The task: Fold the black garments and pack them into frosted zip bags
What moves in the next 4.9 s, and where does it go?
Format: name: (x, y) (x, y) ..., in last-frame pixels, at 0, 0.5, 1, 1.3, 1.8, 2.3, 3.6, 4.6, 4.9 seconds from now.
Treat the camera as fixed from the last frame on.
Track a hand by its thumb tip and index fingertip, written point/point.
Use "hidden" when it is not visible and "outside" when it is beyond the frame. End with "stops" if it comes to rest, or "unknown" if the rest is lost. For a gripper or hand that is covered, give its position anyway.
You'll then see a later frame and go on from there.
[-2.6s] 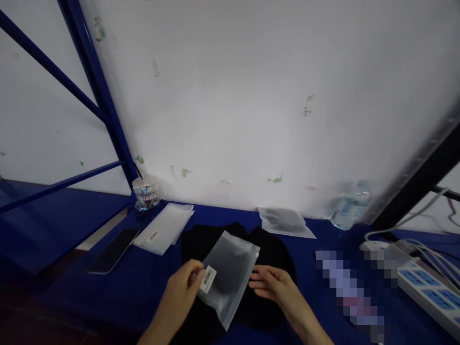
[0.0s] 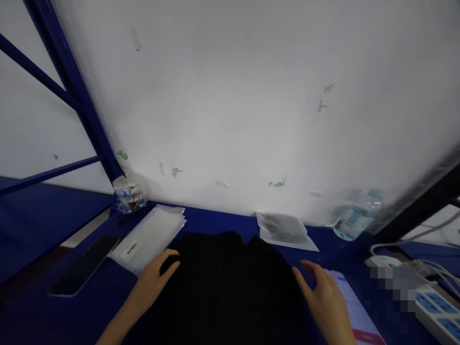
frosted zip bag: (285, 231) (285, 231) (285, 231) (285, 231) (285, 231) (285, 231) (273, 206) (223, 281) (223, 281)
left hand: (176, 259)/(179, 254) (155, 311)/(168, 299) (149, 331)/(166, 307) (173, 251)/(181, 248) (187, 288)/(194, 263) (187, 287)/(194, 263) (193, 282)/(199, 264) (199, 303)/(189, 333) (199, 308)/(190, 343)
right hand: (294, 264)/(298, 262) (284, 286)/(279, 276) (279, 295)/(271, 280) (238, 243)/(235, 245) (280, 285)/(277, 292) (254, 263)/(254, 243) (277, 221)/(277, 223) (259, 276)/(261, 291) (264, 274)/(263, 289)

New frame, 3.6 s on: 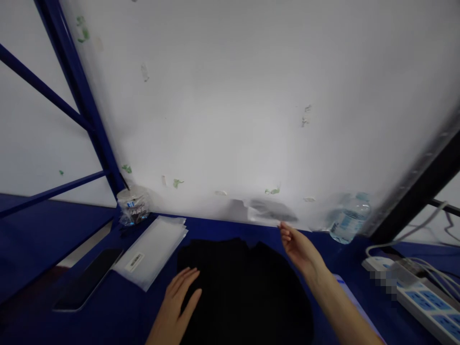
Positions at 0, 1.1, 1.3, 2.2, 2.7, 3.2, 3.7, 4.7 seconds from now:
frosted zip bag: (270, 213) (227, 287) (227, 287) (229, 290) (186, 258) (156, 250) stops
black garment: (226, 291) (226, 291) (226, 291) (226, 291) (226, 291) (226, 291) (222, 299) (230, 301)
left hand: (198, 290)/(203, 272) (205, 308)/(196, 340) (205, 313)/outside (211, 266)/(210, 274) (170, 240)/(171, 244) (179, 278)/(180, 281) outside/(197, 323) (185, 270)/(186, 270)
right hand: (275, 226)/(275, 228) (261, 280)/(264, 296) (265, 278)/(265, 294) (241, 285)/(244, 275) (232, 286)/(232, 292) (220, 333)/(226, 297) (249, 279)/(245, 282) (277, 268)/(276, 257)

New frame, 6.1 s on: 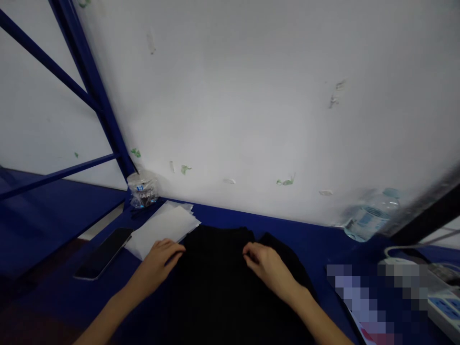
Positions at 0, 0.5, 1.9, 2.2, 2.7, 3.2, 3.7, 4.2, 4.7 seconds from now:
black garment: (223, 286) (234, 271) stops
left hand: (181, 251)/(188, 250) (169, 243)/(178, 230) (209, 252)/(215, 239) (204, 246)/(210, 242) (194, 240)/(191, 246) stops
right hand: (248, 252)/(244, 254) (283, 273)/(275, 259) (263, 259)/(270, 241) (275, 253)/(271, 242) (286, 250)/(286, 255) stops

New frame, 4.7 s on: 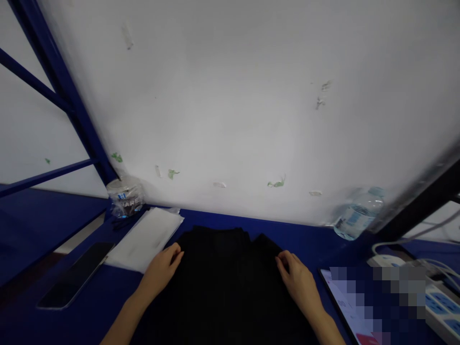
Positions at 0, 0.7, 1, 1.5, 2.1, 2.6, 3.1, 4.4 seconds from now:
black garment: (226, 285) (226, 284) (226, 286) (219, 289) (214, 290) (216, 292) (223, 291) (229, 294)
left hand: (181, 252)/(178, 259) (181, 252)/(178, 259) (181, 252)/(179, 259) (175, 241)/(177, 236) (172, 247)/(175, 245) (174, 274)/(184, 267) (181, 278)/(193, 265) unknown
right hand: (279, 257)/(279, 262) (279, 257)/(279, 262) (278, 257)/(279, 262) (264, 238)/(260, 240) (244, 238)/(240, 238) (247, 269)/(244, 272) (264, 241)/(262, 242) (294, 300)/(290, 300)

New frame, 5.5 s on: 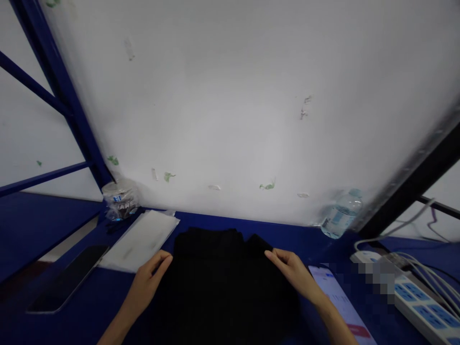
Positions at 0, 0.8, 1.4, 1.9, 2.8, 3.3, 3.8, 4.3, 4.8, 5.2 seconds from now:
black garment: (221, 283) (222, 271) (223, 269) (204, 272) (219, 271) (220, 271) (207, 267) (209, 272) (212, 272) (213, 273)
left hand: (172, 256)/(172, 264) (174, 263)/(174, 255) (175, 258)/(175, 255) (174, 257)/(178, 258) (178, 261)/(183, 251) (189, 279)/(195, 267) (186, 280)/(191, 266) (187, 282)/(191, 269) (161, 245)/(158, 244) (156, 244)/(156, 248)
right hand: (267, 250)/(277, 266) (268, 263)/(270, 256) (275, 258)/(282, 267) (227, 257)/(231, 262) (259, 252)/(263, 256) (255, 258)/(259, 258) (190, 275)/(195, 268) (220, 267)/(221, 262) (222, 271)/(230, 265) (217, 271)/(228, 264)

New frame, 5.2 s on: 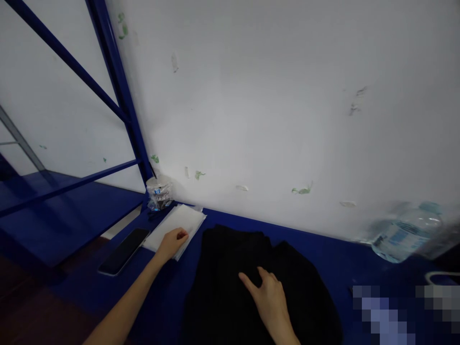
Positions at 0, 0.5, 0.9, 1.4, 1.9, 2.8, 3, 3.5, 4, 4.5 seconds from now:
frosted zip bag: (175, 228) (212, 249) (212, 259) (210, 260) (214, 259) (216, 260) (216, 258) (216, 268) (217, 270) (217, 263)
black garment: (239, 272) (258, 279) (252, 288) (231, 278) (231, 269) (218, 262) (218, 261) (221, 264) (218, 274) (219, 270)
left hand: (187, 235)/(186, 239) (216, 264)/(219, 269) (230, 281)/(232, 287) (217, 260)/(217, 270) (221, 274)/(229, 278) (223, 275)/(228, 280) (223, 278)/(227, 285) (231, 282)/(230, 293) (250, 250)/(249, 257) (245, 232)/(247, 239)
right hand: (243, 271)/(254, 266) (274, 274)/(278, 265) (268, 279)/(266, 257) (240, 284)/(238, 266) (235, 270)/(230, 262) (226, 263)/(224, 263) (228, 274)/(227, 281) (248, 257)/(250, 267) (244, 261)/(248, 270) (217, 292)/(221, 296)

